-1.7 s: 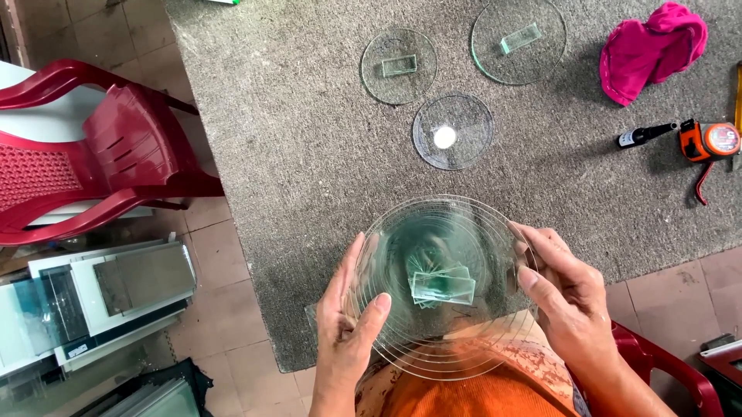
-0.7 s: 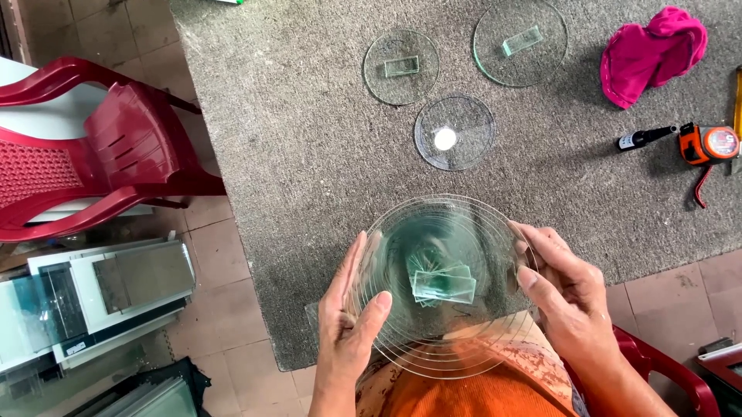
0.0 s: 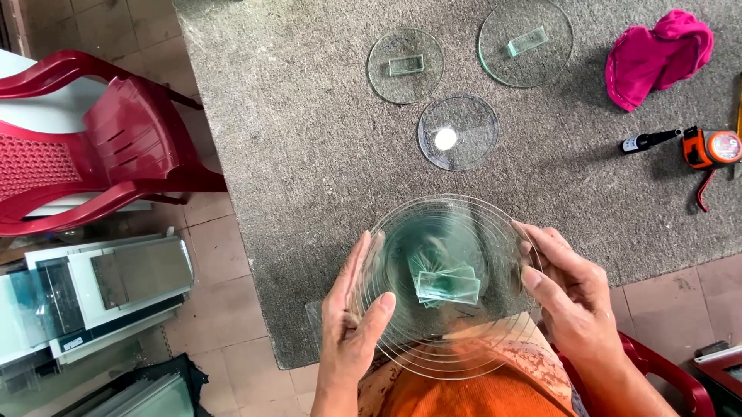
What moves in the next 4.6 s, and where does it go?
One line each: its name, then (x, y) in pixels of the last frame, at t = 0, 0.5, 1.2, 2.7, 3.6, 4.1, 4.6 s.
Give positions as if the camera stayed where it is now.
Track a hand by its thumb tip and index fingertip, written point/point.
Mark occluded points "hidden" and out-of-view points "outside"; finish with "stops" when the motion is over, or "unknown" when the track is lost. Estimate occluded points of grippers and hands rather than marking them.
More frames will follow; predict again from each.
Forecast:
left hand: (390, 297)/(365, 235) (390, 297)/(364, 236) (390, 296)/(365, 236) (377, 286)/(358, 230) (385, 280)/(367, 231) stops
right hand: (525, 271)/(513, 225) (525, 272)/(513, 224) (524, 271)/(512, 222) (523, 263)/(510, 223) (516, 259)/(503, 224) stops

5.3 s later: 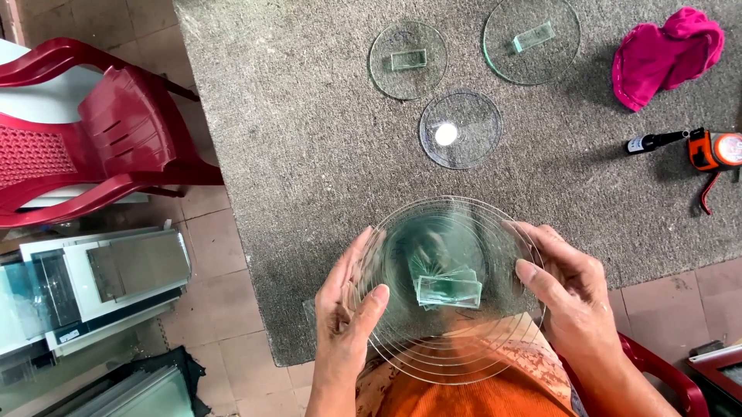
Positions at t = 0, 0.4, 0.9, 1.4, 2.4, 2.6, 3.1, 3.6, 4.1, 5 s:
left hand: (385, 289)/(367, 231) (385, 290)/(367, 231) (387, 292)/(367, 233) (389, 293)/(368, 234) (385, 301)/(361, 243) (388, 307)/(359, 248) (389, 307)/(355, 251) stops
right hand: (520, 266)/(506, 224) (521, 265)/(508, 225) (513, 263)/(502, 223) (517, 264)/(504, 221) (512, 256)/(511, 207) (514, 255)/(521, 202) (514, 256)/(519, 204) (505, 251)/(512, 196) (516, 256)/(530, 196) (512, 258)/(528, 196)

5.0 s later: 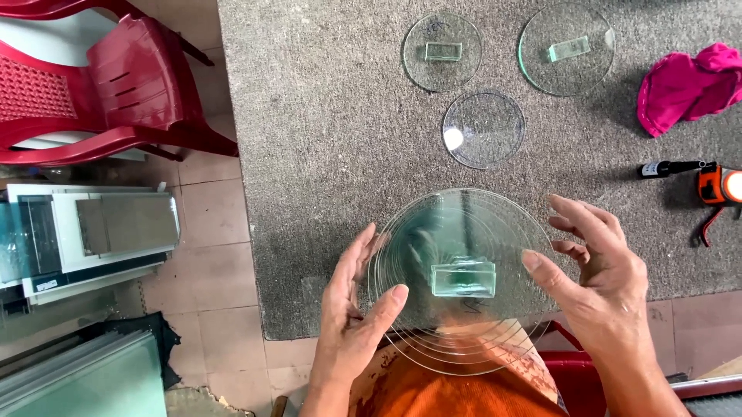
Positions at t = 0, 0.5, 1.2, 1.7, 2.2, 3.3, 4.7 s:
left hand: (405, 289)/(371, 228) (407, 293)/(370, 233) (405, 289)/(374, 231) (406, 275)/(369, 215) (407, 272)/(374, 212) (408, 274)/(384, 217) (409, 277)/(383, 219)
right hand: (530, 257)/(553, 200) (530, 251)/(552, 195) (529, 251)/(547, 199) (533, 265)/(550, 209) (533, 270)/(550, 216) (525, 275)/(531, 229) (539, 276)/(531, 228)

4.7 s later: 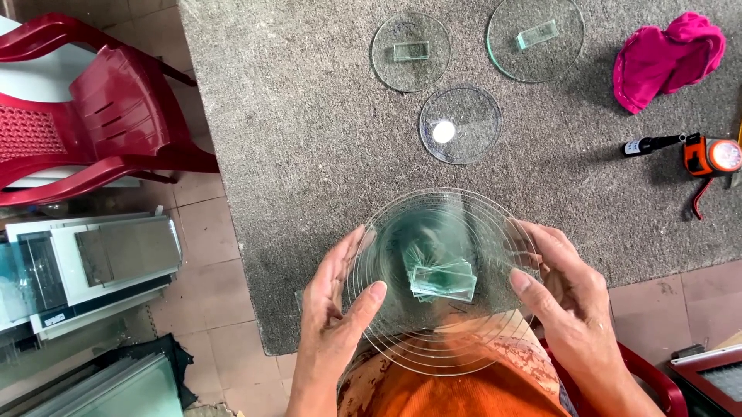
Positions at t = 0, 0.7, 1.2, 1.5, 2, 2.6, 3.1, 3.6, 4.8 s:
left hand: (385, 285)/(358, 228) (384, 285)/(357, 229) (384, 286)/(359, 230) (385, 286)/(359, 230) (387, 286)/(362, 229) (385, 287)/(357, 231) (342, 281)/(346, 227) (311, 287)/(343, 230) (345, 278)/(352, 237)
right hand: (515, 272)/(506, 223) (516, 273)/(507, 223) (520, 274)/(512, 223) (524, 276)/(516, 224) (527, 278)/(520, 225) (525, 278)/(519, 228) (530, 277)/(520, 226) (568, 264)/(532, 232) (535, 276)/(528, 238)

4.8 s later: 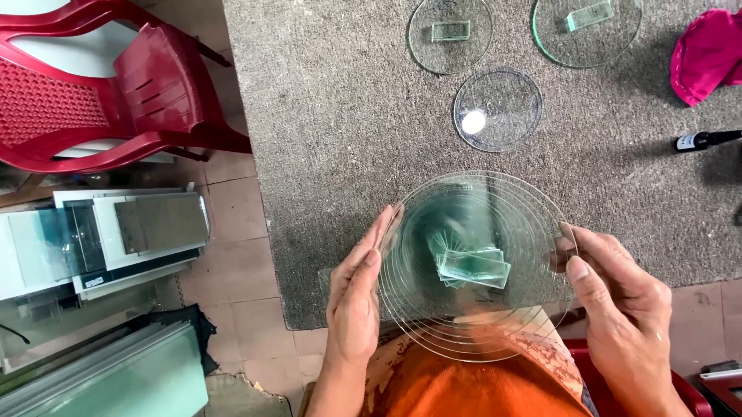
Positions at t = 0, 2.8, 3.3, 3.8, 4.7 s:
left hand: (374, 254)/(383, 215) (509, 319)/(444, 343) unknown
right hand: (572, 267)/(566, 227) outside unknown

